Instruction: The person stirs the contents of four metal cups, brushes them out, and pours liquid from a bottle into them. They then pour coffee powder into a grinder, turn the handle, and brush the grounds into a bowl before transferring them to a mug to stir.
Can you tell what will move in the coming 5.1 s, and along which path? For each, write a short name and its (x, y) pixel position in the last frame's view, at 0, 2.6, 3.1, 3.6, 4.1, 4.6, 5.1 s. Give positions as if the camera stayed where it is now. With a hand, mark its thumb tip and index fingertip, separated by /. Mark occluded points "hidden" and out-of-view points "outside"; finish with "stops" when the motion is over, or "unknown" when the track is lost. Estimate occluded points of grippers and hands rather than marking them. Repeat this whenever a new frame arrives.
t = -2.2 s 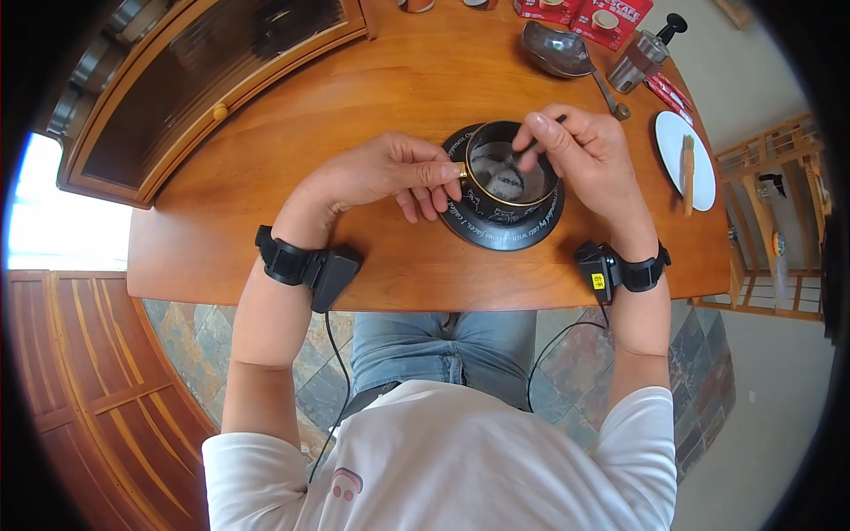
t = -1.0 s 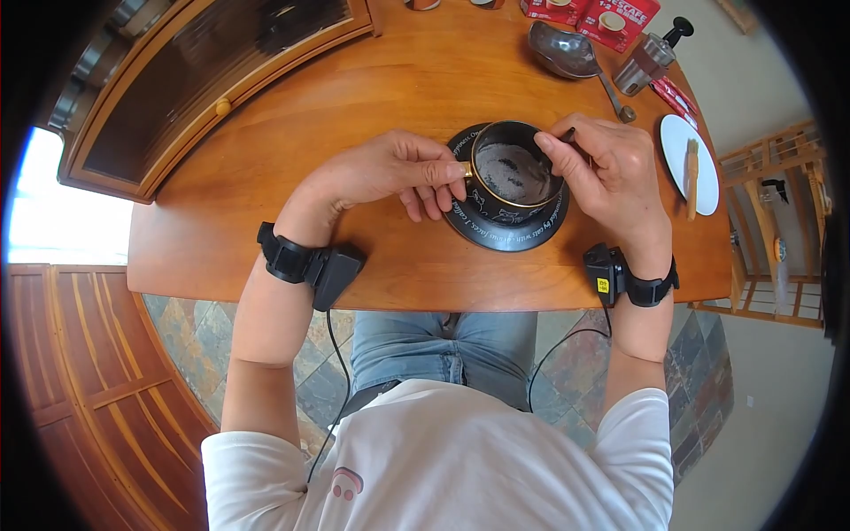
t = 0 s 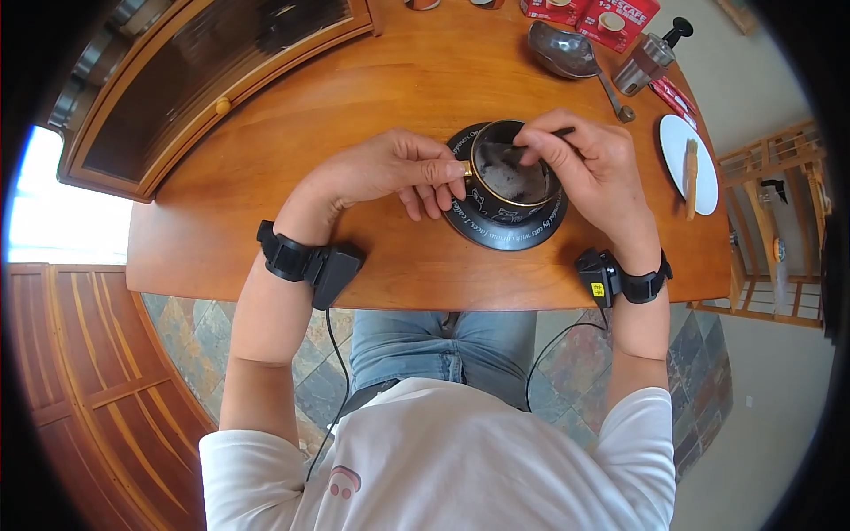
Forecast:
small dark metal spoon: (525, 143) (555, 155) (553, 144) (531, 140) (523, 147) (526, 158) (547, 160)
right hand: (530, 131)/(531, 141) (543, 129)/(555, 149) (547, 121)/(555, 134) (534, 125)/(533, 134) (526, 140)/(516, 145) (531, 138)/(522, 157) (541, 135)/(540, 159)

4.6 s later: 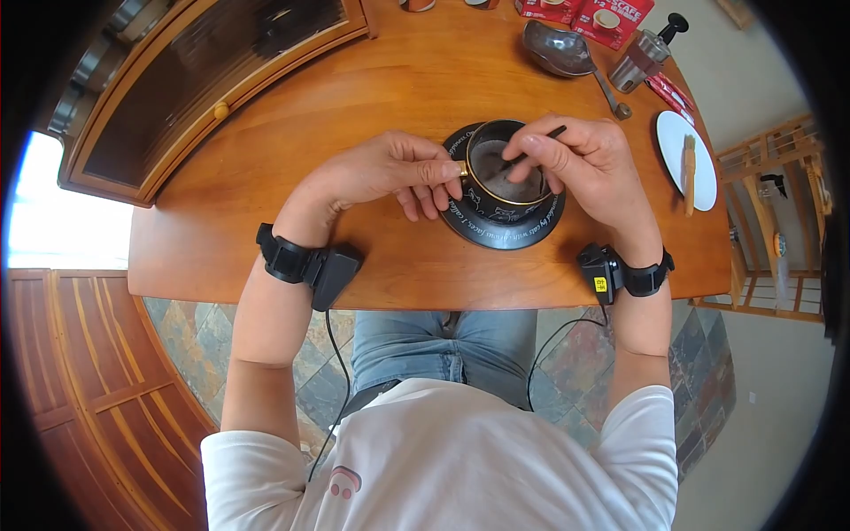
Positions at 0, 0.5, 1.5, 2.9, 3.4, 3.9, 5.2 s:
small dark metal spoon: (521, 157) (542, 159) (532, 135) (545, 158) (531, 135) (522, 154) (533, 161)
right hand: (525, 137)/(517, 156) (535, 133)/(534, 157) (539, 118)/(542, 127) (539, 130)/(542, 151) (543, 124)/(539, 131) (531, 138)/(522, 152) (539, 142)/(533, 153)

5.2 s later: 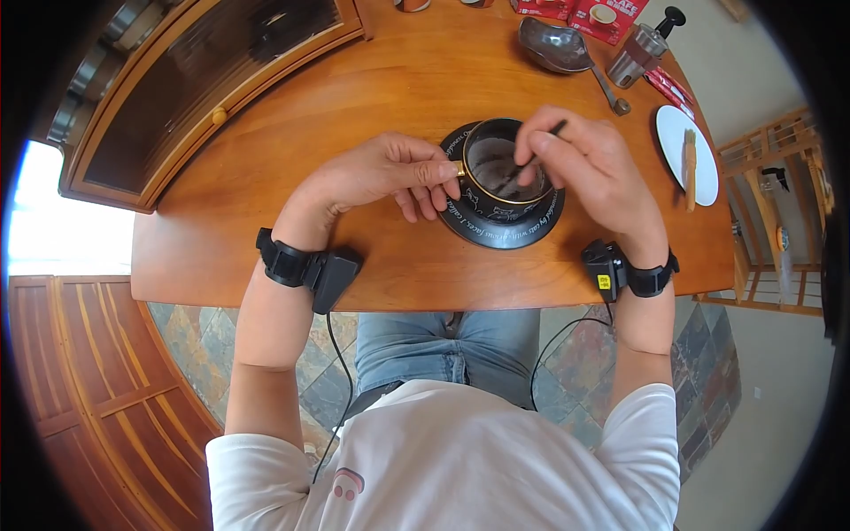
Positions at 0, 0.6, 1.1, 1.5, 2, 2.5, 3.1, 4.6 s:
small dark metal spoon: (530, 159) (528, 161) (548, 158) (536, 134) (526, 138) (520, 141) (547, 143) (549, 149)
right hand: (534, 140)/(529, 152) (534, 142)/(528, 157) (554, 131)/(550, 144) (546, 121)/(541, 126) (535, 128)/(528, 137) (534, 129)/(532, 134) (553, 122)/(548, 131) (549, 125)/(552, 135)

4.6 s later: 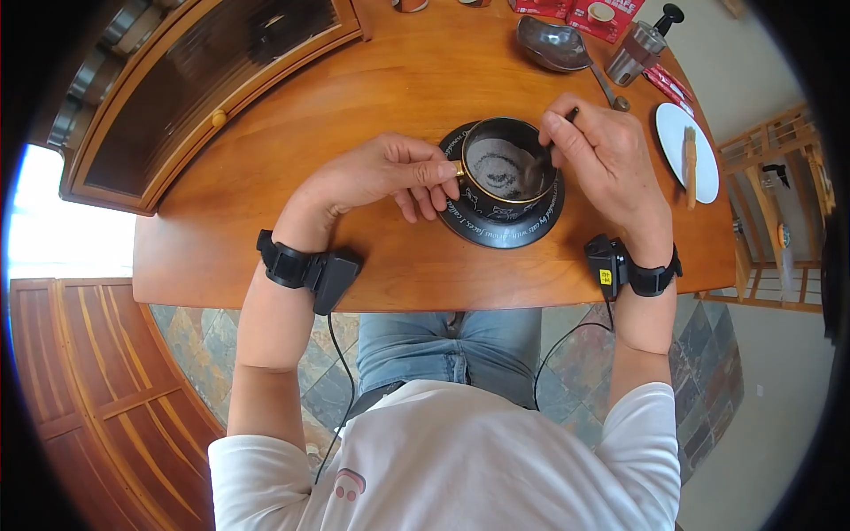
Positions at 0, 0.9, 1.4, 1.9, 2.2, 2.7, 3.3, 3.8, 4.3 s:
small dark metal spoon: (549, 147) (530, 159) (531, 157) (540, 136) (535, 157) (557, 156) (529, 152) (523, 151) (551, 162)
right hand: (548, 124)/(551, 134) (533, 144)/(529, 160) (539, 149)/(526, 155) (542, 123)/(550, 123) (534, 144)/(528, 158) (545, 134)/(552, 146) (534, 129)/(535, 149) (522, 146)/(517, 148) (532, 142)/(542, 152)

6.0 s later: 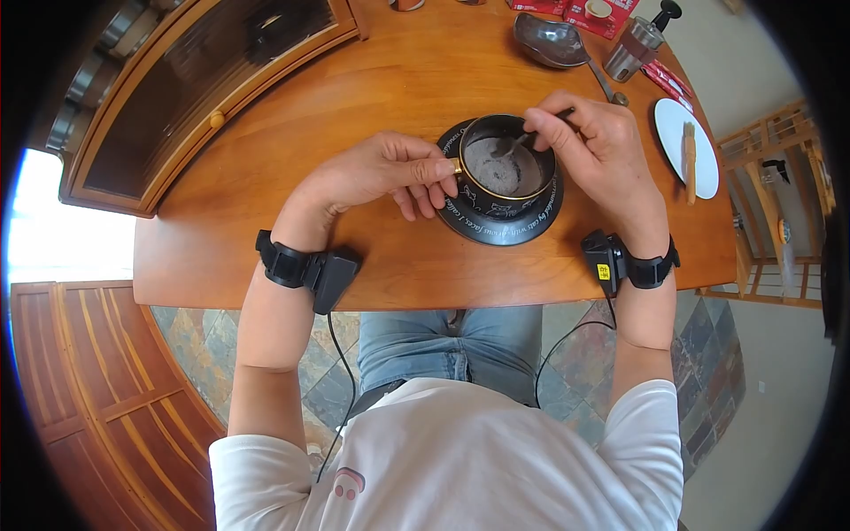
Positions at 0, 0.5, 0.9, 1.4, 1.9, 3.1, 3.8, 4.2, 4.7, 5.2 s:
small dark metal spoon: (527, 134) (530, 134) (521, 144) (520, 141) (532, 161) (514, 141) (513, 148) (547, 138) (536, 144) (546, 137)
right hand: (530, 120)/(536, 123) (530, 118)/(533, 126) (524, 126)/(529, 142) (514, 137)/(521, 136) (515, 145)/(521, 161) (513, 129)/(509, 137) (515, 133)/(511, 148) (535, 107)/(545, 124) (525, 126)/(522, 149) (534, 128)/(555, 136)

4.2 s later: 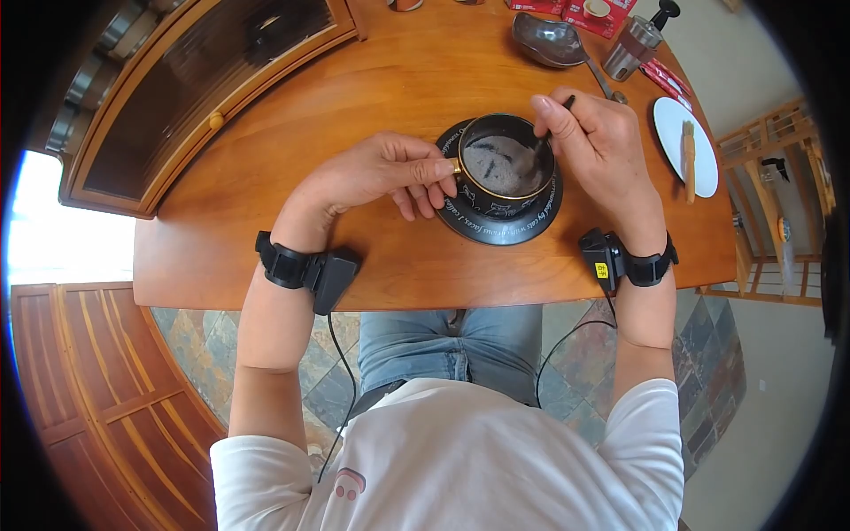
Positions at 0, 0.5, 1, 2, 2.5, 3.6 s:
small dark metal spoon: (546, 137) (534, 143) (545, 136) (530, 156) (546, 132) (514, 141)
right hand: (533, 106)/(544, 123) (524, 126)/(521, 148) (533, 128)/(554, 135) (519, 143)/(519, 161) (540, 113)/(544, 123) (518, 126)/(509, 138)

